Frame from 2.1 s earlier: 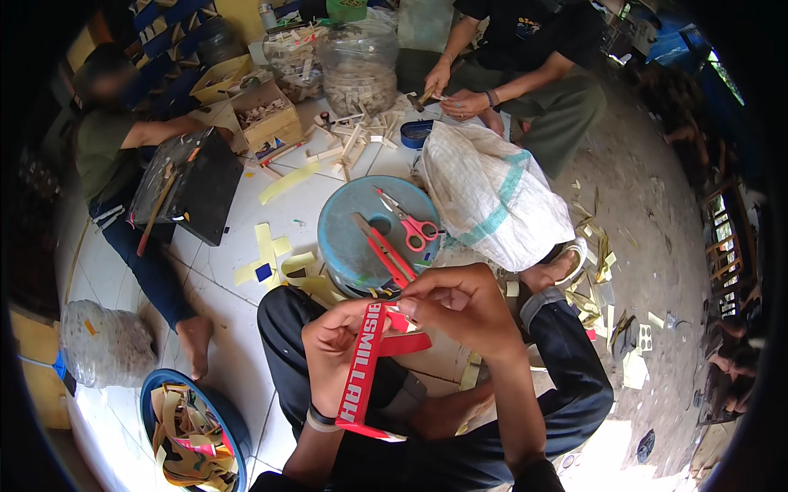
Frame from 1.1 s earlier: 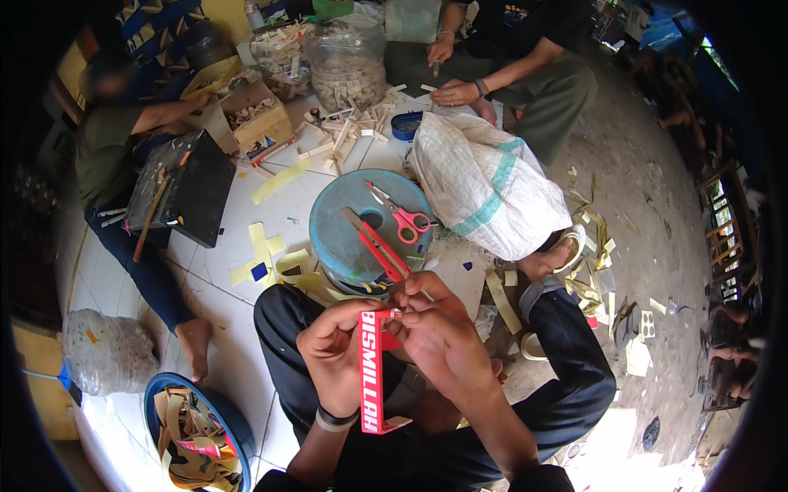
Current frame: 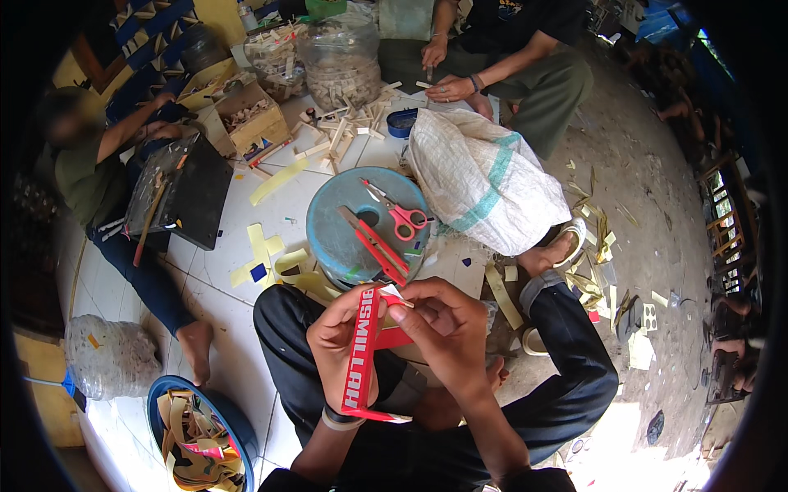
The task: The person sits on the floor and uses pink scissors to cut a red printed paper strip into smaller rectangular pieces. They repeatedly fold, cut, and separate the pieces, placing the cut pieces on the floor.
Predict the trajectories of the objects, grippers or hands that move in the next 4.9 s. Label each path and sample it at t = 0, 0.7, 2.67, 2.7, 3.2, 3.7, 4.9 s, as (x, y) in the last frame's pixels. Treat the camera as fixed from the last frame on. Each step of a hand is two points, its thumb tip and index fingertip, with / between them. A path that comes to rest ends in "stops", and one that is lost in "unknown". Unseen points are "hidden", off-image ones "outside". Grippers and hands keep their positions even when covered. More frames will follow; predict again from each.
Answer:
red BISMILLAH-printed frame piece: (359, 351) (392, 335) (398, 371) (398, 372) (401, 384) (399, 402) (397, 341)
left hand: (377, 311)/(373, 286) (360, 300)/(352, 276) (385, 379)/(389, 351) (385, 380)/(390, 352) (384, 391)/(392, 366) (384, 423)/(385, 395) (387, 358)/(386, 331)
right hand: (395, 314)/(398, 292) (447, 305)/(423, 273) (425, 368)/(405, 350) (425, 369)/(405, 352) (420, 380)/(404, 363) (415, 399)/(404, 381) (426, 357)/(423, 337)

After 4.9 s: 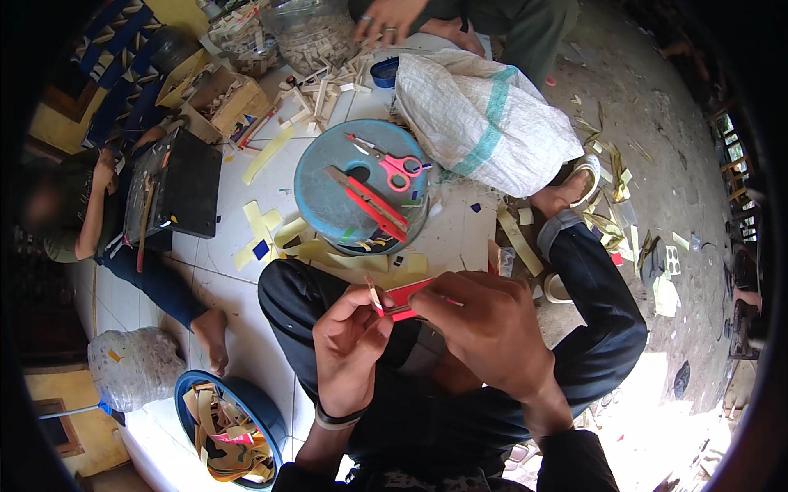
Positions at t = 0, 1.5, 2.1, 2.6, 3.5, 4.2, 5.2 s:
red BISMILLAH-printed frame piece: (396, 307) (393, 322) (398, 311) (393, 308) (413, 308) (439, 277) (431, 294)
left hand: (388, 327)/(383, 296) (378, 345)/(379, 314) (378, 318)/(383, 310) (371, 311)/(373, 320) (397, 311)/(401, 287) (302, 319)/(293, 273) (416, 305)/(415, 274)
right hand: (431, 322)/(423, 300) (400, 327)/(413, 316) (404, 309)/(413, 299) (405, 306)/(408, 301) (411, 311)/(416, 299) (433, 298)/(435, 281) (426, 310)/(414, 283)

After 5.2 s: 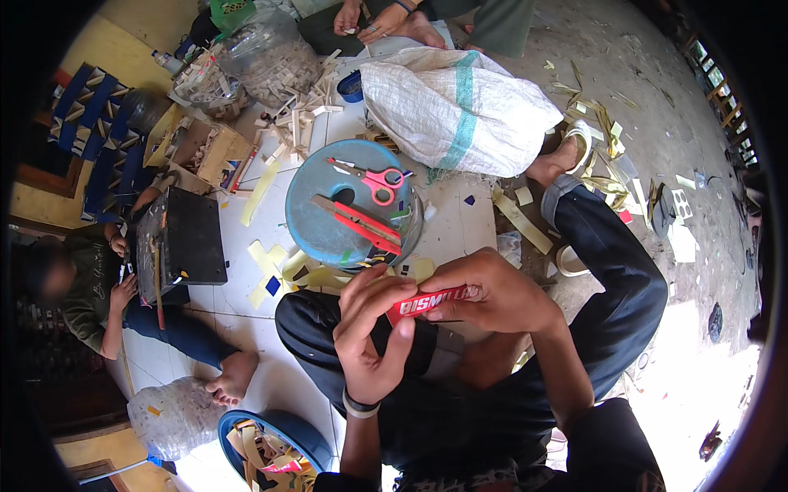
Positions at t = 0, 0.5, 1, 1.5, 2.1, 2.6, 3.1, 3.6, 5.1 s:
red BISMILLAH-printed frame piece: (431, 301) (428, 317) (387, 298) (388, 297) (404, 277) (402, 279) (424, 311) (369, 310) (301, 312)
plain red sticker strip: (413, 305) (413, 305) (413, 305) (413, 305) (413, 305) (413, 305) (413, 305) (413, 305) (369, 300)
pink scissors: (372, 180) (372, 180) (372, 180) (372, 180) (372, 180) (372, 180) (372, 180) (372, 180) (462, 330)
left hand: (417, 316)/(410, 286) (421, 334)/(399, 299) (351, 330)/(325, 304) (362, 326)/(336, 302) (377, 310)/(352, 283) (376, 309)/(355, 286) (434, 326)/(426, 314) (379, 310)/(369, 312) (329, 307)/(337, 309)
right hand: (430, 317)/(413, 294) (429, 332)/(417, 311) (451, 312)/(437, 257) (436, 280)/(430, 253) (447, 265)/(436, 243) (444, 269)/(437, 243) (431, 307)/(415, 278) (394, 199)/(392, 176) (466, 370)/(451, 325)

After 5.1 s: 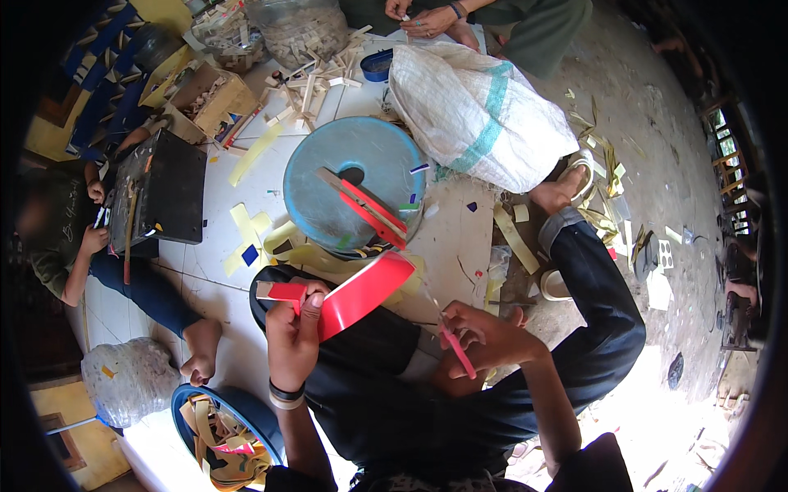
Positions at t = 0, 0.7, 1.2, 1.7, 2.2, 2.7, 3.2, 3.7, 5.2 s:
red BISMILLAH-printed frame piece: (286, 293) (308, 297) (310, 302) (301, 304) (309, 330) (286, 320) (281, 312) (317, 308) (310, 316)
plain red sticker strip: (364, 293) (386, 299) (388, 303) (380, 307) (356, 348) (350, 330) (358, 320) (388, 325) (389, 329)
pink scissors: (452, 338) (423, 332) (420, 331) (418, 337) (417, 369) (437, 376) (449, 354) (458, 374) (468, 365)
left hand: (318, 292)/(325, 296) (341, 297)/(343, 301) (342, 300)/(347, 302) (339, 306)/(339, 307) (332, 330)/(335, 332) (317, 313)/(321, 319) (318, 306)/(322, 315) (353, 309)/(357, 319) (349, 314)/(356, 323)
right hand: (448, 378)/(438, 330) (421, 371)/(413, 331) (417, 369)/(411, 329) (422, 364)/(416, 338) (426, 399)/(404, 354) (445, 403)/(418, 365) (449, 350)/(437, 335) (458, 371)/(451, 361) (450, 351)/(449, 321)

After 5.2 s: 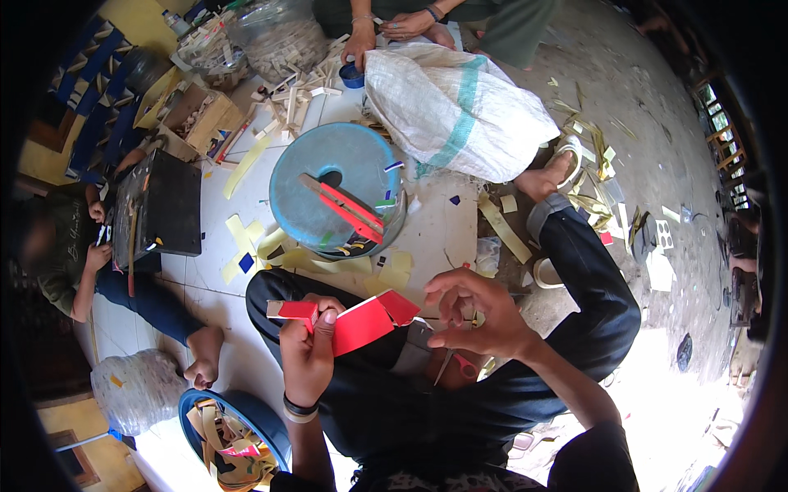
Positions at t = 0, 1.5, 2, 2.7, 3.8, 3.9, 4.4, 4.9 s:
red BISMILLAH-printed frame piece: (295, 311) (296, 296) (317, 305) (325, 297) (336, 323) stops
plain red sticker strip: (369, 320) (366, 313) (385, 332) (434, 290) (415, 298) stops
left hand: (331, 308)/(339, 316) (330, 298)/(337, 311) (349, 316)/(354, 320) (352, 296)/(357, 290) (387, 305)/(387, 305) (388, 305)/(387, 303) (381, 302)/(387, 300) (388, 308)/(386, 302)
right hand: (432, 339)/(429, 310) (489, 240)/(490, 225) (412, 321)/(414, 319) (425, 282)/(423, 283) (409, 289)/(405, 286) (407, 291)/(403, 288) (410, 290)/(409, 285) (411, 291)/(410, 287)

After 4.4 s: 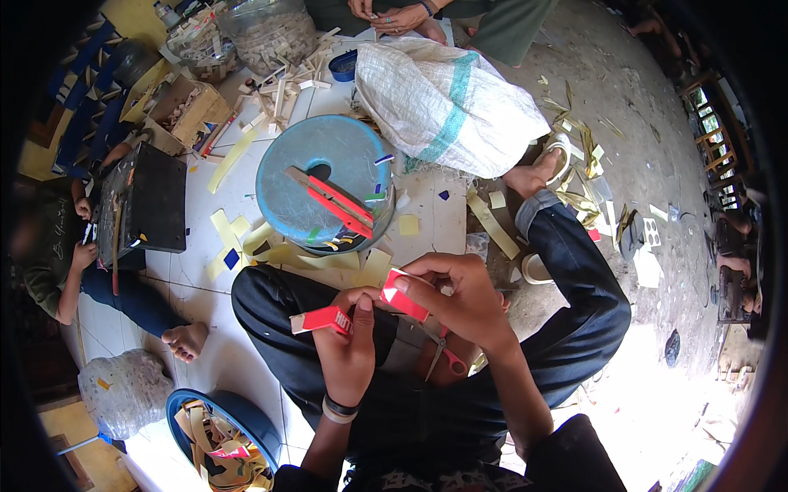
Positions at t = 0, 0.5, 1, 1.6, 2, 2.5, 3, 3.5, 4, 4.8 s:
red BISMILLAH-printed frame piece: (325, 320) (324, 323) (321, 324) (322, 319) (322, 320) (333, 314) (324, 296) (342, 301) (337, 298) (384, 303)
plain red sticker strip: (406, 295) (408, 296) (407, 297) (406, 300) (406, 301) (432, 290) (461, 276) (420, 293) (410, 273) (426, 294)
left hand: (372, 298)/(377, 296) (379, 304)/(377, 299) (378, 307)/(379, 301) (375, 311)/(378, 303) (376, 314)/(379, 305) (373, 314)/(382, 311) (362, 301)/(357, 282) (406, 302)/(402, 295) (392, 291)/(392, 281) (365, 295)/(387, 308)
right hand: (401, 286)/(400, 280) (402, 287)/(401, 283) (402, 285)/(400, 283) (403, 290)/(398, 282) (403, 292)/(394, 279) (397, 330)/(385, 315) (475, 258)/(473, 228) (436, 270)/(440, 228) (415, 299)/(416, 289) (442, 298)/(441, 301)

